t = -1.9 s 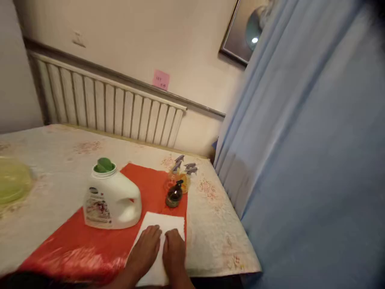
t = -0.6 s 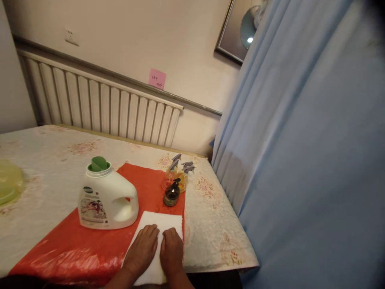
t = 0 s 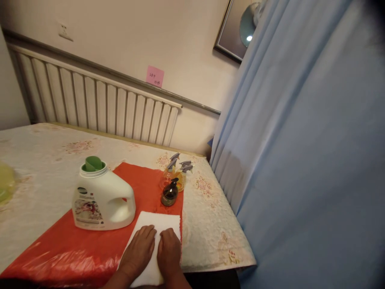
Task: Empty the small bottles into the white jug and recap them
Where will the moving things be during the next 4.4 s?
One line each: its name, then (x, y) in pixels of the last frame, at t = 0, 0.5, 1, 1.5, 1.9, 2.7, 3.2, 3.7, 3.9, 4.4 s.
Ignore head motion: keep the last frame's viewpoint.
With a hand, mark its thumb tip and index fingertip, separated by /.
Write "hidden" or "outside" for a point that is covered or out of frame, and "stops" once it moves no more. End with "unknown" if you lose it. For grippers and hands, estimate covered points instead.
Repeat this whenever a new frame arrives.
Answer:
left hand: (151, 239)/(157, 231) (152, 240)/(156, 232) (151, 239)/(157, 233) (152, 240)/(157, 234) (151, 240)/(157, 235) (151, 240)/(157, 235) (152, 238)/(156, 233) (151, 238)/(156, 234) (151, 238)/(156, 234) (148, 232)/(148, 216)
right hand: (165, 239)/(160, 242) (165, 240)/(160, 243) (165, 241)/(159, 243) (166, 241)/(159, 243) (165, 241)/(159, 243) (166, 242)/(159, 242) (165, 241)/(160, 241) (169, 241)/(164, 239) (171, 241)/(165, 239) (177, 231)/(177, 223)

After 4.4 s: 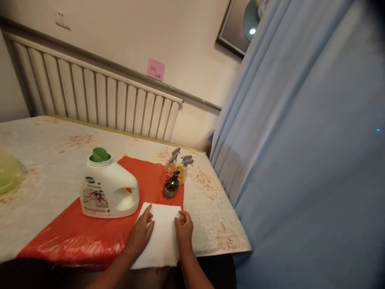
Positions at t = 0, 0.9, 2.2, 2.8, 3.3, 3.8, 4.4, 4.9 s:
dark green round bottle: (171, 188) (171, 188) (171, 188) (171, 188) (171, 187) (173, 189) (176, 191) (161, 221)
black pump cap: (176, 174) (176, 174) (176, 174) (176, 174) (175, 175) (178, 176) (182, 176) (166, 199)
left hand: (151, 220)/(151, 206) (149, 222)/(148, 204) (150, 223)/(149, 204) (149, 223)/(150, 208) (150, 224)/(154, 216) (150, 225)/(154, 217) (149, 223)/(154, 215) (156, 206)/(157, 195)
right hand: (178, 219)/(178, 212) (168, 227)/(174, 205) (167, 226)/(174, 205) (167, 221)/(170, 207) (166, 195)/(180, 184) unknown

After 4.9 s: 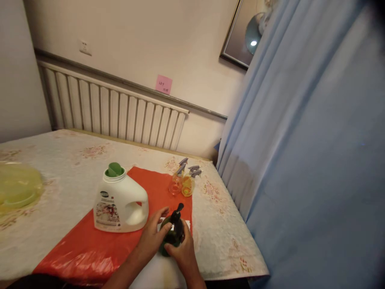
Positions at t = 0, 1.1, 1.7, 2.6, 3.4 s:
dark green round bottle: (171, 237) (165, 253) stops
black pump cap: (177, 214) (169, 227) (167, 227) (159, 218) (154, 213)
left hand: (167, 221)/(168, 209) (166, 242)/(172, 226) (167, 239)/(170, 227) (165, 226)/(163, 218) (160, 221)/(159, 212)
right hand: (170, 244)/(177, 218) (162, 270)/(170, 233) stops

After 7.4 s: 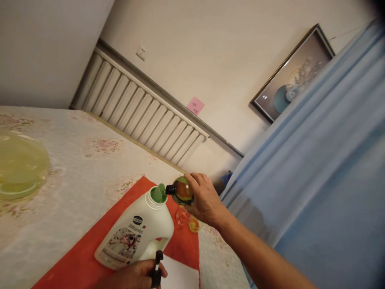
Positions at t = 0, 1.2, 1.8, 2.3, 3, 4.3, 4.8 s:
right hand: (186, 201)/(183, 176) (192, 199)/(183, 175) (193, 196)/(182, 174) (192, 195)/(180, 174) (189, 190)/(176, 174) (185, 191)/(174, 176) (184, 209)/(185, 183)

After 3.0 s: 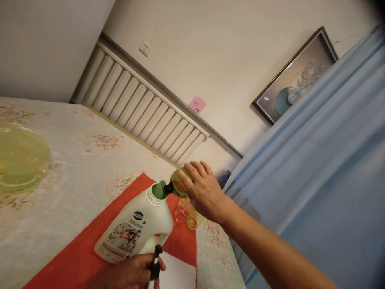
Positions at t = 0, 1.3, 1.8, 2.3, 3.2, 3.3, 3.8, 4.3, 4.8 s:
dark green round bottle: (180, 183) (179, 184) (183, 195) (194, 237) outside outside outside stops
black pump cap: (156, 264) (156, 264) (153, 264) (150, 266) (175, 251) (175, 255) (177, 264) (182, 274) (181, 273)
right hand: (190, 187)/(177, 171) (186, 189)/(176, 173) (185, 206)/(186, 181) (190, 255)/(200, 219) outside/(193, 265) outside/(191, 266) outside/(189, 268) outside/(188, 271) outside/(188, 271)

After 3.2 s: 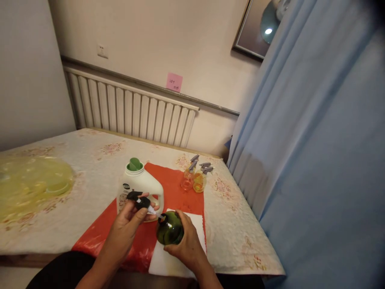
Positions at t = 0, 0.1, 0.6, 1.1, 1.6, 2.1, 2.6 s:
black pump cap: (140, 201) (144, 203) (153, 210) (156, 214) (156, 214) (155, 213) (160, 213)
left hand: (147, 205)/(146, 193) (151, 207)/(151, 197) (158, 215)/(159, 204) (162, 224)/(161, 209) (161, 218)/(161, 205) (164, 219)/(163, 207) (165, 218)/(166, 212)
right hand: (167, 250)/(176, 210) (165, 251)/(175, 211) (160, 254)/(172, 212) (159, 253)/(171, 214) (159, 255)/(171, 214) stops

